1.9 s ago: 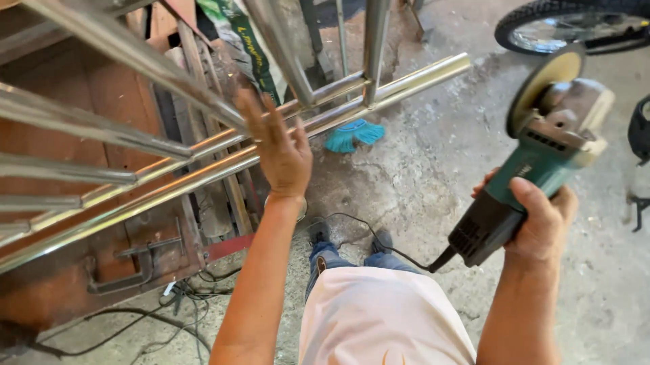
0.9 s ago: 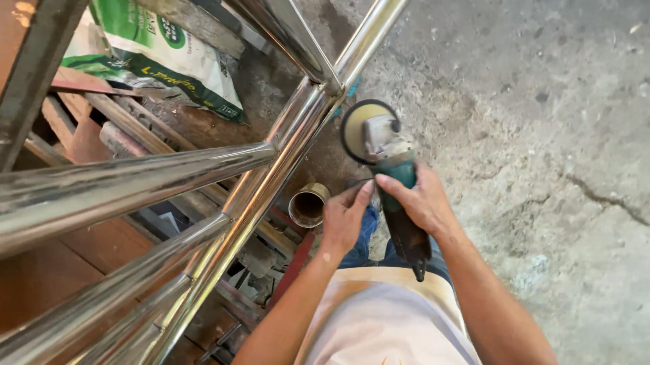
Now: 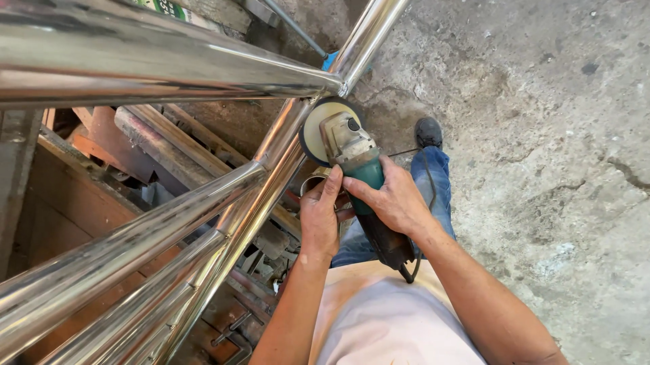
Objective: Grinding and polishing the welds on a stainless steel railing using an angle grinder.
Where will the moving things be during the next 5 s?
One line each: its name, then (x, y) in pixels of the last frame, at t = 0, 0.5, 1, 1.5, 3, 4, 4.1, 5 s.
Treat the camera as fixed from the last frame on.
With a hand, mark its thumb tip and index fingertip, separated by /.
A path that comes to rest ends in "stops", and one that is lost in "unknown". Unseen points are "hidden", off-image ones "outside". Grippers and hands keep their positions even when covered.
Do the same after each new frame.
teal angle grinder: (363, 174) (364, 172) (366, 171) (364, 170) (392, 163) (394, 132) (395, 130) (388, 129)
left hand: (337, 171)/(350, 180) (338, 170)/(351, 178) (343, 170)/(354, 176) (339, 171)/(350, 174) (367, 160)/(378, 162) (383, 132)/(386, 131) (381, 131)/(386, 131) (370, 127)/(382, 130)
right hand: (340, 184)/(364, 176) (340, 182)/(364, 175) (341, 183)/(365, 177) (340, 183)/(366, 179) (371, 174)/(392, 166) (371, 150)/(404, 130) (372, 147)/(404, 128) (366, 147)/(402, 117)

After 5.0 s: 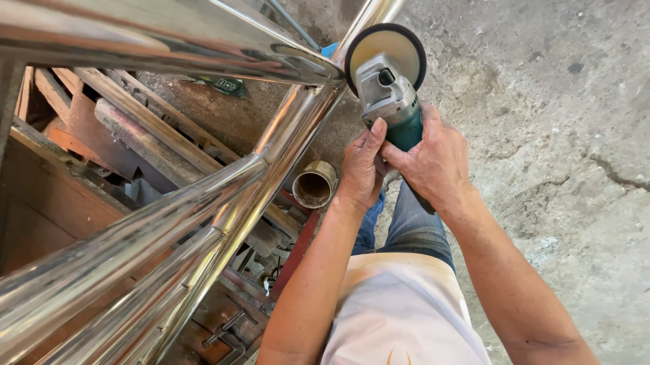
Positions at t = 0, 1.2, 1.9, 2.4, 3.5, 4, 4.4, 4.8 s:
teal angle grinder: (400, 124) (408, 125) (400, 118) (399, 116) (411, 130) (410, 132) (411, 141) (412, 141)
left hand: (383, 121)/(394, 125) (396, 122)/(398, 121) (383, 122)/(394, 121) (382, 116)/(393, 114) (410, 120)/(402, 123) (414, 123)/(406, 130) (414, 130)/(404, 140) (415, 127)/(406, 138)
right hand: (378, 142)/(415, 113) (385, 137)/(418, 120) (376, 133)/(413, 112) (375, 133)/(412, 112) (391, 139)/(413, 131) (391, 144)/(410, 141) (390, 149)/(405, 148) (394, 145)/(407, 145)

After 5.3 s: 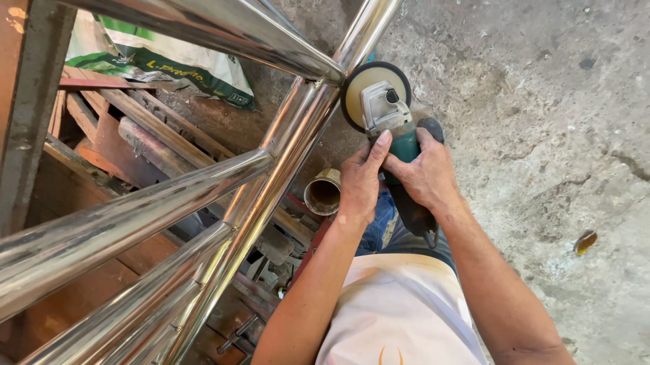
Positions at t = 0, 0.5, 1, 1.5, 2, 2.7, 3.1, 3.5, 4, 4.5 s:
teal angle grinder: (398, 140) (396, 139) (394, 138) (395, 145) (399, 179) (382, 177) (377, 175) (377, 174) (376, 173) (382, 173)
left hand: (389, 136)/(390, 142) (381, 136)/(389, 140) (379, 133)/(390, 142) (377, 141)/(388, 148) (398, 180)/(392, 181) (359, 185)/(360, 177) (358, 183)/(359, 177) (358, 183)/(360, 178) (352, 187)/(363, 182) (359, 185)/(369, 186)
right hand: (379, 155)/(404, 144) (375, 156)/(403, 137) (372, 154)/(405, 139) (375, 159)/(401, 145) (383, 194)/(393, 180) (357, 194)/(370, 178) (352, 194)/(368, 175) (353, 195)/(368, 176) (367, 198)/(368, 168) (375, 194)/(371, 173)

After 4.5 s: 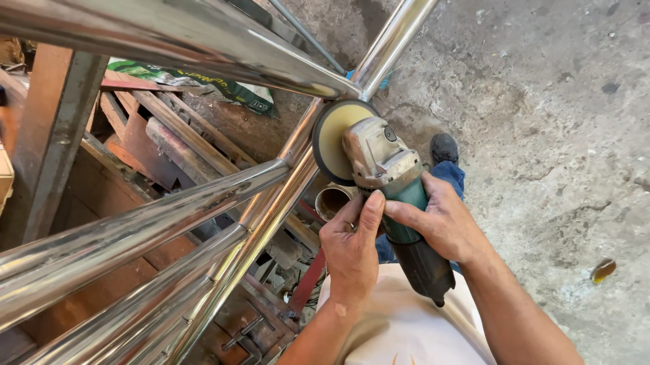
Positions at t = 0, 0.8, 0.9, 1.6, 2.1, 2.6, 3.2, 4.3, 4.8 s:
teal angle grinder: (399, 191) (398, 192) (397, 192) (404, 190) (413, 190) (412, 192) (418, 189) stops
left hand: (376, 202)/(387, 202) (373, 203)/(386, 206) (372, 204)/(385, 206) (384, 202)/(390, 199) (400, 201)/(393, 201) (411, 203)/(403, 189) (413, 201)/(397, 184) (415, 197)/(404, 188) (433, 194)/(417, 190)

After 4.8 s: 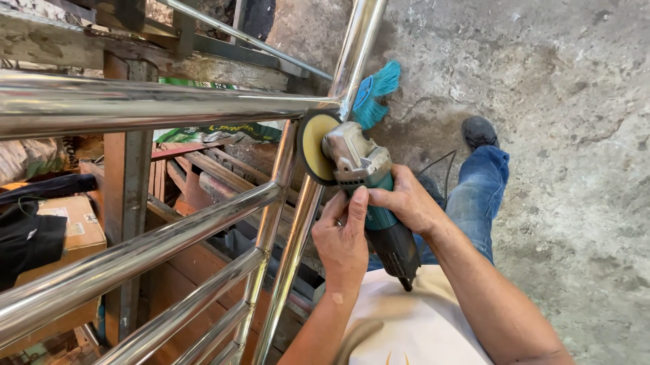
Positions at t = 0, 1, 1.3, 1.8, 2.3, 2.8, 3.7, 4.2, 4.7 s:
teal angle grinder: (371, 188) (373, 193) (373, 194) (374, 192) (376, 190) (376, 191) (367, 163) (361, 158) (368, 167)
left hand: (367, 189)/(365, 189) (374, 195)/(362, 189) (375, 197)/(364, 191) (386, 206)/(362, 190) (405, 212)/(363, 191) (402, 210)/(362, 192) (369, 174)/(364, 167) (373, 173)/(359, 161) (370, 172)/(369, 171)
right hand: (354, 201)/(360, 191) (355, 197)/(361, 193) (360, 194)/(363, 193) (367, 185)/(371, 192) (389, 165)/(361, 184) (390, 168)/(355, 184) (350, 192)/(382, 159) (348, 182)/(379, 148) (349, 192)/(377, 155)

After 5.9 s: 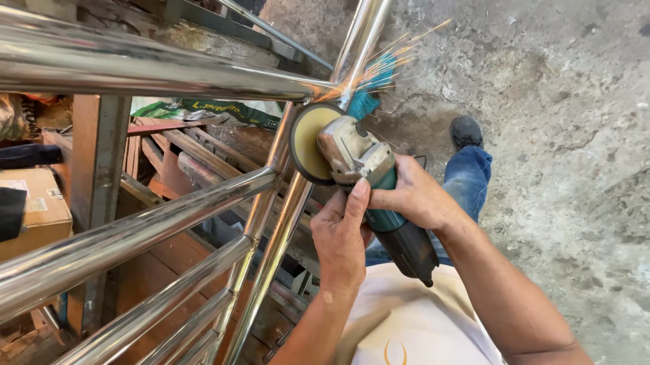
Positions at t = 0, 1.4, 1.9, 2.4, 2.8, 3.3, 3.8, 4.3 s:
teal angle grinder: (374, 186) (352, 163) (350, 160) (349, 159) (353, 159) (362, 156) (371, 154) (372, 153)
left hand: (363, 177)/(374, 188) (325, 177)/(351, 179) (323, 177)/(349, 173) (321, 178)/(347, 181) (328, 173)/(354, 171) (344, 164)/(366, 165) (348, 160)/(371, 165) (348, 163)/(371, 172)
right hand: (354, 200)/(357, 177) (345, 183)/(345, 158) (342, 183)/(342, 154) (341, 182)/(343, 151) (347, 181)/(343, 153) (361, 176)/(348, 151) (368, 170)/(356, 154) (370, 173)/(356, 152)

